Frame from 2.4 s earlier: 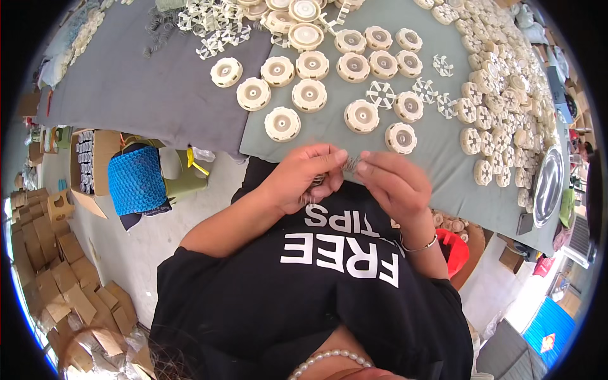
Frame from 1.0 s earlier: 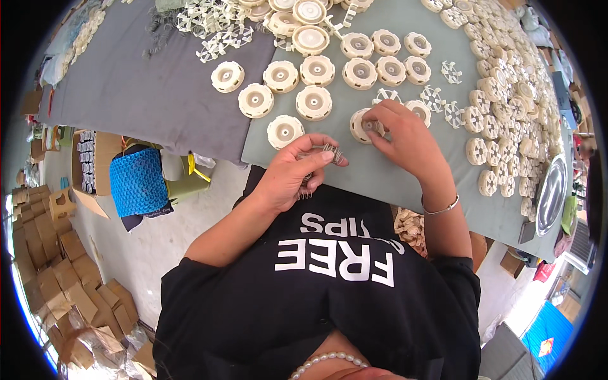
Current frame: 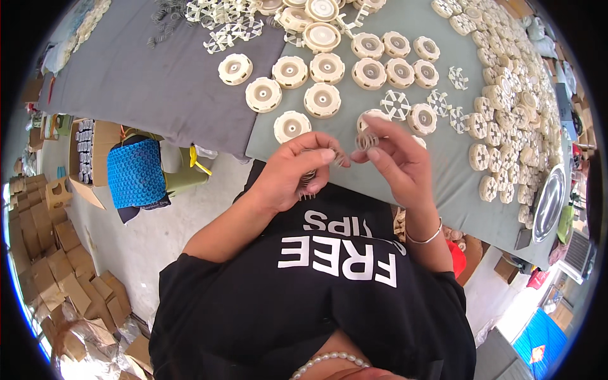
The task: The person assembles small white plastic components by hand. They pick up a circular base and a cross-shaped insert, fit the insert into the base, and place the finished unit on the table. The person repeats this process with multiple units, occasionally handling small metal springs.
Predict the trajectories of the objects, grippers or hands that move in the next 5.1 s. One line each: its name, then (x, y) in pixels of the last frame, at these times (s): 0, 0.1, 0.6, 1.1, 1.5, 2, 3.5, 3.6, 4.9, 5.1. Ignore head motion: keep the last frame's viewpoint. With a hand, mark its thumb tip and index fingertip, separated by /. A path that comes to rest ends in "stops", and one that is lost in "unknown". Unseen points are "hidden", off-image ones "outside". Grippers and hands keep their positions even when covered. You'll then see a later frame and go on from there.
bunch of metal springs: (309, 179) (309, 175) (271, 141) (293, 144) (289, 141) (271, 119) (312, 189) (311, 189) (301, 149) (299, 133)
metal coil spring: (366, 142) (360, 142) (324, 99) stops
metal coil spring: hidden hidden hidden (314, 142) (326, 137) (357, 60) hidden hidden hidden hidden
metal coil spring: hidden hidden hidden hidden hidden hidden (334, 175) (335, 173) (341, 63) (333, 63)
left hand: (324, 141)/(336, 153) (328, 145)/(336, 145) (294, 143)/(291, 121) (276, 116)/(288, 113) (313, 134)/(320, 129) (290, 113)/(292, 108) (324, 165)/(335, 165) (324, 165)/(336, 165) (299, 165)/(315, 138) (297, 141)/(306, 118)
right hand: (368, 154)/(368, 135) (360, 150)/(360, 138) (326, 105)/(330, 96) (308, 157)/(315, 133) (330, 145)/(325, 125) (335, 64)/(338, 60) (343, 179)/(335, 157) (347, 177)/(339, 155) (346, 73)/(342, 58) (332, 70)/(329, 55)

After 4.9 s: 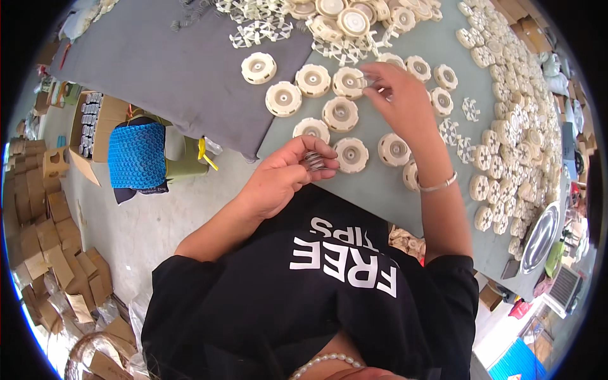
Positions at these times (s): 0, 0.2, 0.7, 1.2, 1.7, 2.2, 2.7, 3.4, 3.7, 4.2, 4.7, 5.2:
bunch of metal springs: (313, 161) (314, 144) (315, 142) (287, 117) (284, 100) hidden hidden hidden hidden hidden hidden hidden
metal coil spring: (364, 82) (356, 80) (346, 81) hidden hidden hidden hidden hidden hidden hidden hidden hidden
metal coil spring: hidden hidden (331, 149) (316, 80) (314, 79) (314, 79) hidden hidden hidden hidden hidden hidden
tangled metal springs: hidden hidden hidden hidden hidden hidden (305, 30) (280, 45) (277, 40) (293, 59) (275, 75) hidden
round white plastic base: (283, 99) (283, 99) (283, 99) (283, 99) (284, 101) (304, 110) stops
round white plastic base: (258, 68) (258, 68) (258, 68) (258, 68) (258, 68) (258, 68) (273, 81) (284, 81) (284, 81) (284, 81) (280, 77) (280, 76)
left hand: (309, 176)/(328, 151) (312, 153)/(322, 131) (302, 129)/(313, 127) (281, 121)/(286, 104) (286, 112)/(290, 93) (283, 97)/(277, 75) (275, 72)/(263, 47) (269, 39)/(276, 49) (262, 37)/(270, 36) (283, 65)/(291, 55) (282, 80)/(281, 64) (249, 51)/(243, 33)
right hand: (366, 92)/(364, 76) (352, 86)/(352, 71) (336, 154)/(329, 134) (314, 82)/(308, 70) (463, 85)/(459, 76) (394, 79)/(391, 69) (306, 35)/(300, 23) (300, 47)/(286, 37) (303, 32)/(298, 20) (305, 72)/(300, 47) (446, 105)/(450, 94) (442, 171)/(449, 163)

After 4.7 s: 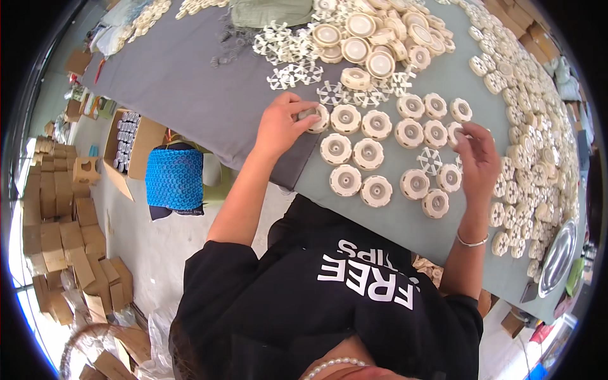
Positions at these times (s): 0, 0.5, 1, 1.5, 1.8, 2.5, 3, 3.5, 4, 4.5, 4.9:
round white plastic base: (435, 203) (435, 203) (437, 203) (429, 228) (430, 228) hidden hidden hidden hidden hidden hidden
round white plastic base: (415, 184) (415, 184) (415, 184) (415, 184) (415, 184) (415, 183) (423, 226) (425, 229) (424, 227) (468, 211) hidden
round white plastic base: (449, 178) (449, 178) (449, 178) (449, 178) (449, 178) (449, 178) (449, 178) (449, 178) (449, 178) (449, 178) (441, 199)
white spoked plastic insert: hidden (470, 182) (447, 226) (451, 235) (438, 236) hidden hidden hidden hidden hidden hidden
white spoked plastic insert: (465, 163) (465, 163) (465, 163) (465, 163) (465, 163) (465, 163) (470, 219) (466, 224) (429, 231) (470, 209) hidden
left hand: (316, 120)/(314, 104) (286, 91)/(280, 75) (425, 224)/(441, 194) (419, 244)/(437, 211) (422, 242)/(433, 208) (410, 209)/(422, 176) (409, 240)/(431, 213) (416, 239)/(432, 222) (418, 238)/(424, 214) (427, 223)/(439, 195) (429, 214)/(447, 189)
right hand: (460, 139)/(463, 128) (460, 200)/(466, 193) (461, 231)/(461, 226) (446, 248)/(462, 229) (438, 250)/(452, 226) (496, 203)/(509, 184) (472, 211)/(470, 212) (455, 239)/(469, 213) (421, 245)/(439, 222) (461, 221)/(481, 203) (474, 145)/(474, 134)

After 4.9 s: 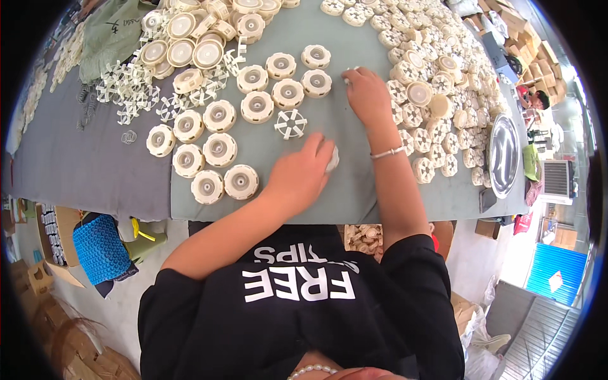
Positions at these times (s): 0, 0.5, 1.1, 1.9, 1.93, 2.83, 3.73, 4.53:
round white plastic base: (326, 157) (311, 189) (310, 187) (310, 187) (311, 185) (311, 187) hidden hidden
round white plastic base: (241, 181) (241, 181) (241, 181) (241, 181) (241, 181) (241, 181) (281, 196) (278, 196)
white spoked plastic insert: (351, 76) (339, 113) (356, 167) (312, 184) (315, 182) (311, 186) hidden hidden
white spoked plastic insert: (291, 123) (291, 123) (291, 123) (291, 123) (291, 123) (291, 123) (324, 175) (278, 196)
left hand: (323, 177)/(331, 143) (314, 208)/(317, 166) (312, 213)/(311, 166) (306, 209)/(305, 160) (306, 209)/(306, 160) (306, 194)/(310, 157) (281, 217)/(285, 175) (274, 207)/(275, 177)
right hand: (350, 85)/(346, 74) (343, 129)/(346, 117) (357, 182)/(360, 153) (323, 201)/(315, 166) (324, 199)/(319, 164) (315, 207)/(316, 173) (329, 197)/(328, 163) (288, 215)/(287, 183)

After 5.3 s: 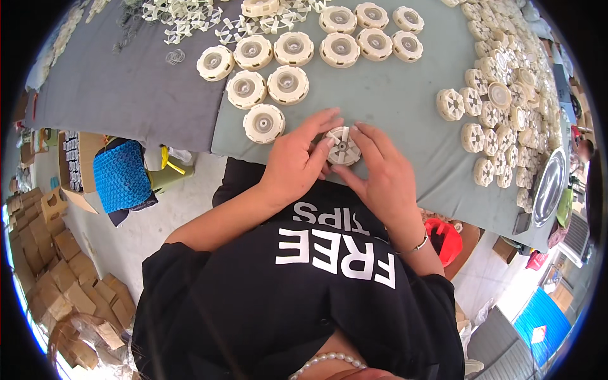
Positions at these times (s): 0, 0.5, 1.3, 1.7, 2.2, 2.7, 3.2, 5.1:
round white plastic base: (343, 146) (341, 155) (346, 167) (336, 167) (349, 166) (375, 132) hidden hidden
round white plastic base: (407, 46) (407, 46) (407, 46) (407, 46) (407, 46) (407, 46) hidden (370, 145)
round white plastic base: (340, 49) (340, 49) (340, 49) (340, 49) (340, 49) (340, 49) (339, 51) (316, 68)
white spoked plastic insert: (343, 146) (343, 157) (346, 168) (337, 168) (351, 169) (377, 133) hidden hidden
left hand: (330, 144)/(333, 112) (332, 165)/(343, 138) (331, 175)/(351, 140) (333, 173)/(349, 143) (335, 148)/(354, 137) (358, 131)/(361, 121) (395, 67)/(397, 33) (359, 166)/(369, 122)
right hand: (342, 167)/(353, 133) (343, 175)/(349, 138) (337, 193)/(357, 139) (331, 193)/(343, 149) (357, 187)/(354, 133) (372, 157)/(384, 109) (322, 6)/outside (400, 174)/(411, 140)

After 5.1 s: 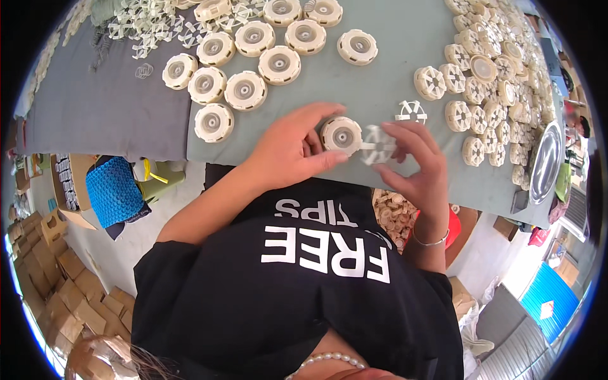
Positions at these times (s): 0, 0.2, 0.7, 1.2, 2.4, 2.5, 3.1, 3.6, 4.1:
round white plastic base: (341, 136) (338, 135) (446, 81) hidden hidden hidden hidden hidden hidden
round white plastic base: (357, 47) (357, 47) (357, 47) (346, 127) (448, 58) (435, 28) stops
round white plastic base: (279, 65) (279, 65) (279, 65) (279, 65) (279, 65) (279, 65) (279, 65) (279, 65) (320, 81)
round white plastic base: (305, 36) (305, 36) (305, 36) (305, 36) (305, 36) (305, 36) (305, 36) (334, 67) (352, 105)
round white plastic base: (324, 10) (324, 10) (324, 10) (324, 10) (324, 10) (324, 10) (324, 10) (324, 10) (391, 78)
white spoked plastic insert: (378, 144) (343, 137) (445, 81) hidden hidden hidden hidden hidden hidden
white spoked plastic insert: (410, 114) (410, 114) (410, 114) (401, 131) (448, 57) (435, 28) stops
left hand: (336, 158)/(342, 111) (332, 146)/(337, 107) (351, 106)/(347, 64) (343, 145)/(360, 100) (334, 136)/(337, 105) (336, 128)/(342, 106) (338, 128)/(344, 114) (323, 99)/(326, 68) (318, 105)/(313, 66)
right hand: (380, 162)/(388, 126) (352, 158)/(349, 122) (433, 111)/(457, 86) (397, 150)/(409, 117) (425, 70)/(439, 47) (366, 30)/(378, 5) (296, 0)/outside (349, 44)/(359, 31) (375, 90)/(379, 67)

